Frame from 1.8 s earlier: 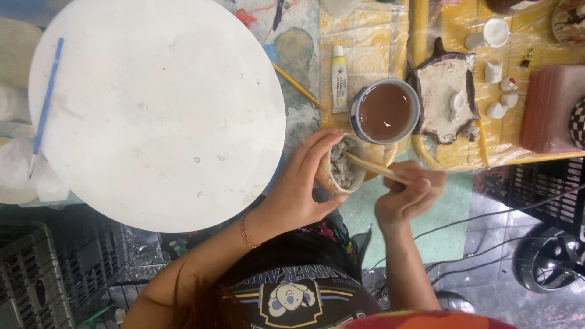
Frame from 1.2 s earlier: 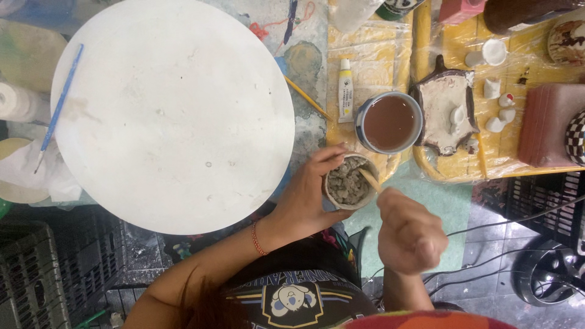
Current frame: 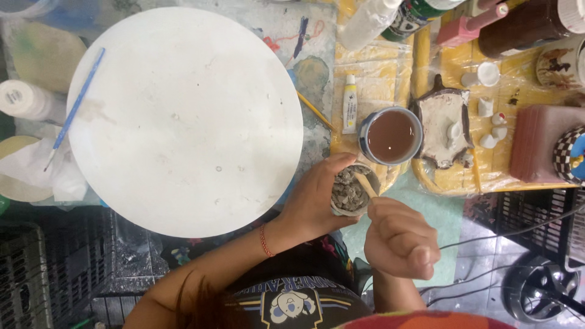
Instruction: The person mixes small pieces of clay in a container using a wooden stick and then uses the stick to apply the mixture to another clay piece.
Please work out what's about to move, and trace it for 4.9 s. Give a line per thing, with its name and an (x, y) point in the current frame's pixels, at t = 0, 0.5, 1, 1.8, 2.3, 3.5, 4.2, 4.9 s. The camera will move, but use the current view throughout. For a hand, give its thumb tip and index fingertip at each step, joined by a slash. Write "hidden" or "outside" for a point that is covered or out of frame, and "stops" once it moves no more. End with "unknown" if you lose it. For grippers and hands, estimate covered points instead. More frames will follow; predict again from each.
small container of gray clay pieces: (353, 189) (352, 190) (356, 196) (353, 189) (353, 192) (326, 230) (326, 230) (344, 200)
flat wooden stick: (371, 192) (362, 182) (381, 196) (363, 184) (367, 183) (388, 216) (409, 214) (428, 58)
left hand: (359, 219)/(352, 157) (361, 216)/(353, 157) (360, 225)/(355, 165) (362, 218)/(355, 160) (363, 220)/(356, 162) (339, 265)/(322, 205) (338, 265)/(322, 207) (356, 221)/(347, 185)
right hand: (424, 242)/(405, 249) (421, 183)/(403, 205) (434, 260)/(409, 254) (424, 204)/(399, 221) (453, 203)/(413, 216) (442, 268)/(405, 226) (429, 239)/(411, 219) (342, 90)/(372, 81)

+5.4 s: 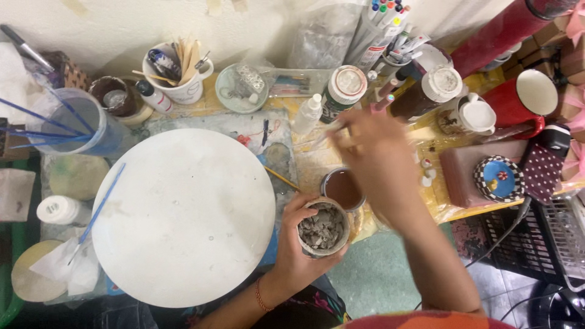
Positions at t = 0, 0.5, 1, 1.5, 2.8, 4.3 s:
small container of gray clay pieces: (322, 228) (346, 201) (339, 199) (347, 254) (333, 272) (332, 282)
flat wooden stick: (406, 102) (464, 55) (465, 19) (462, 115) (379, 164) (335, 205)
white and yellow paint tube: (322, 140) (406, 41) (395, 43) hidden hidden hidden
blue and white cup of brown water: (343, 189) (343, 189) (343, 189) (343, 189) (348, 170) (349, 162)
left hand: (347, 245)/(314, 211) (369, 218)/(342, 180) (363, 216)/(332, 176) (363, 279)/(344, 233) (354, 299)/(330, 253) (351, 316)/(328, 261)
right hand: (331, 137)/(344, 125) (401, 44)/(412, 37) (397, 43)/(398, 38) (527, 109)/(470, 96) (337, 191)/(351, 147) (333, 218)/(331, 206)

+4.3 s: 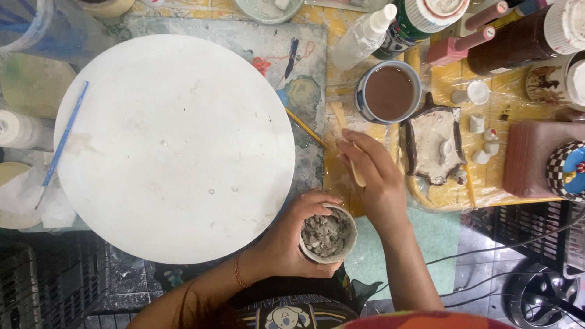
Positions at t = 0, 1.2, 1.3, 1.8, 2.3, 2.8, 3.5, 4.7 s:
flat wooden stick: (348, 144) (374, 189) (372, 169) (371, 196) (355, 175) (364, 178) (366, 184) (406, 189)
right hand: (341, 159)/(344, 146) (362, 197)/(366, 190) (365, 179)/(367, 170) (365, 204)/(368, 197) (349, 179)/(354, 172) (364, 183)/(368, 181) (363, 193)/(370, 186) (396, 184)/(395, 184)

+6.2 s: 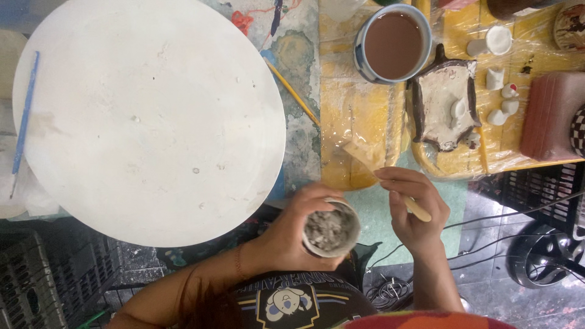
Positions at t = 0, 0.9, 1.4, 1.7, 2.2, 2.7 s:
small container of gray clay pieces: (330, 228) (316, 214) stops
flat wooden stick: (387, 181) (385, 164) (389, 169) (408, 164) (378, 191) (409, 158)
left hand: (344, 266)/(333, 210) (336, 246)/(312, 197) (336, 243)/(315, 194) stops
right hand: (390, 184)/(391, 183) (403, 162)/(406, 153) (407, 167)/(409, 159) (426, 159)/(430, 154) (360, 211)/(372, 197) (411, 146)/(406, 155)

